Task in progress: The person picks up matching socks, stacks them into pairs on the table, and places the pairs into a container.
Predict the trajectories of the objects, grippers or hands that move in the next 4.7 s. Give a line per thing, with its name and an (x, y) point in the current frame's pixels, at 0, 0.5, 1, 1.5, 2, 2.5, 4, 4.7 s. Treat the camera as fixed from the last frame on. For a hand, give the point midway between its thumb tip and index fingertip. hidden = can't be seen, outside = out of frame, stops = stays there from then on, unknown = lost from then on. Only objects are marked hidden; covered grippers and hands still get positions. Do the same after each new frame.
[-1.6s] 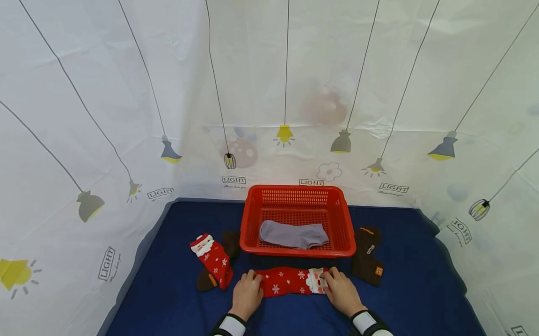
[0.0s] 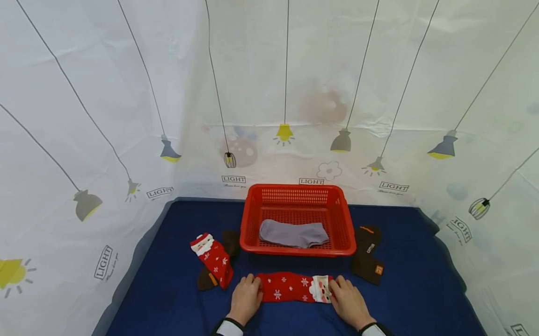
left hand: (261, 285) (255, 275) (241, 261) (230, 251) (231, 251) (230, 256) (224, 252) (217, 243)
right hand: (328, 289) (326, 283) (324, 282) (323, 280) (320, 281) (319, 281) (313, 282) (312, 284)

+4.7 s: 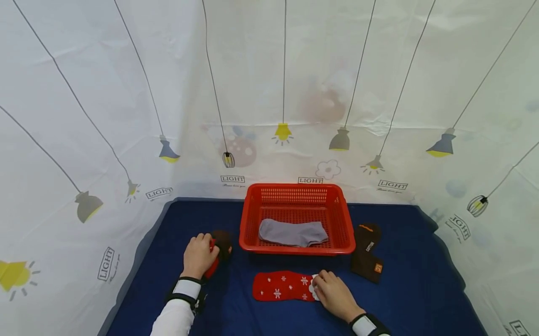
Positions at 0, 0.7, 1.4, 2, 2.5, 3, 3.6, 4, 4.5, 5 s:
red Santa sock: (213, 260) (209, 262) (222, 266) (247, 281) (275, 263) (297, 267) (279, 299) (278, 289) (276, 282) (275, 289)
brown sock with orange marks: (223, 249) (224, 255) (234, 271) stops
left hand: (216, 242) (213, 236) (227, 239) (251, 253) (274, 253) (298, 255) (289, 272) (282, 279) (279, 286) (275, 287)
right hand: (312, 283) (311, 283) (311, 283) (311, 282) (313, 282) (317, 280) (315, 281) (313, 281) (308, 280) (298, 276)

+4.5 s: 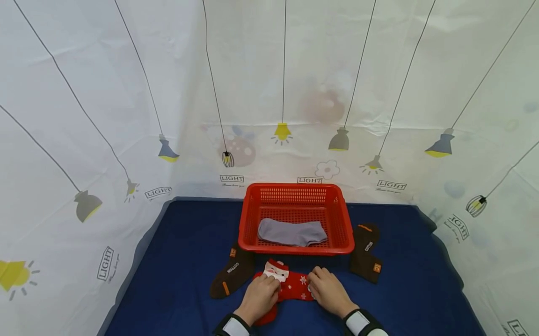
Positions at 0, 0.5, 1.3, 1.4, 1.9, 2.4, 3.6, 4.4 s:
red Santa sock: (275, 282) (274, 289) (269, 291) (269, 291) (270, 292) (270, 294) (280, 282) (293, 280)
left hand: (278, 285) (274, 286) (266, 296) (266, 296) (266, 297) (265, 298) (268, 282) (278, 275)
right hand: (307, 280) (297, 276) (284, 271) (283, 271) (282, 275) (281, 274) (299, 270) (318, 272)

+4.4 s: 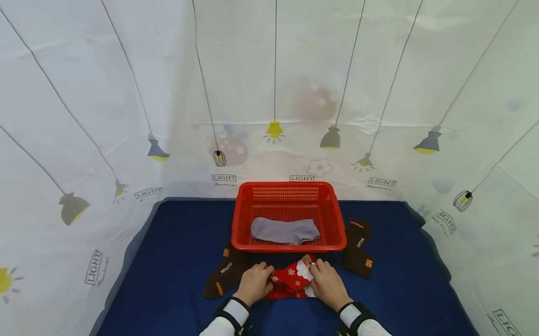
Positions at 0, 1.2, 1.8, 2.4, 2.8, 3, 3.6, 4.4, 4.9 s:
left hand: (271, 274) (266, 277) (273, 279) (272, 283) (272, 283) (271, 282) (263, 278) (258, 276) (257, 278)

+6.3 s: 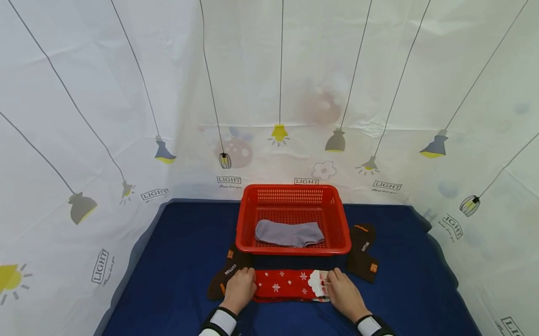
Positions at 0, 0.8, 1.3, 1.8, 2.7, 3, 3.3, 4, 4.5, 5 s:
red Santa sock: (291, 284) (290, 286) (291, 286) (291, 286) (291, 286) (290, 286) (290, 286) (289, 279) (289, 274) (289, 259)
left hand: (254, 276) (254, 281) (257, 281) (258, 284) (259, 283) (259, 285) (259, 283) (255, 277) (254, 273) (253, 258)
right hand: (326, 279) (325, 284) (326, 279) (323, 282) (321, 284) (321, 284) (322, 284) (323, 276) (326, 271) (325, 256)

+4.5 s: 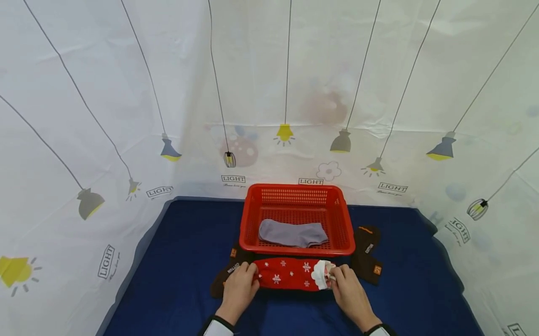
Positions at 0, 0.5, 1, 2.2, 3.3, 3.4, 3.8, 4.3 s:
red Santa sock: (292, 274) (292, 259) (290, 247) (292, 232) (292, 225) stops
left hand: (257, 272) (256, 257) (255, 245) (261, 228) (266, 220) (267, 219) stops
right hand: (329, 272) (329, 257) (326, 245) (324, 229) (318, 219) stops

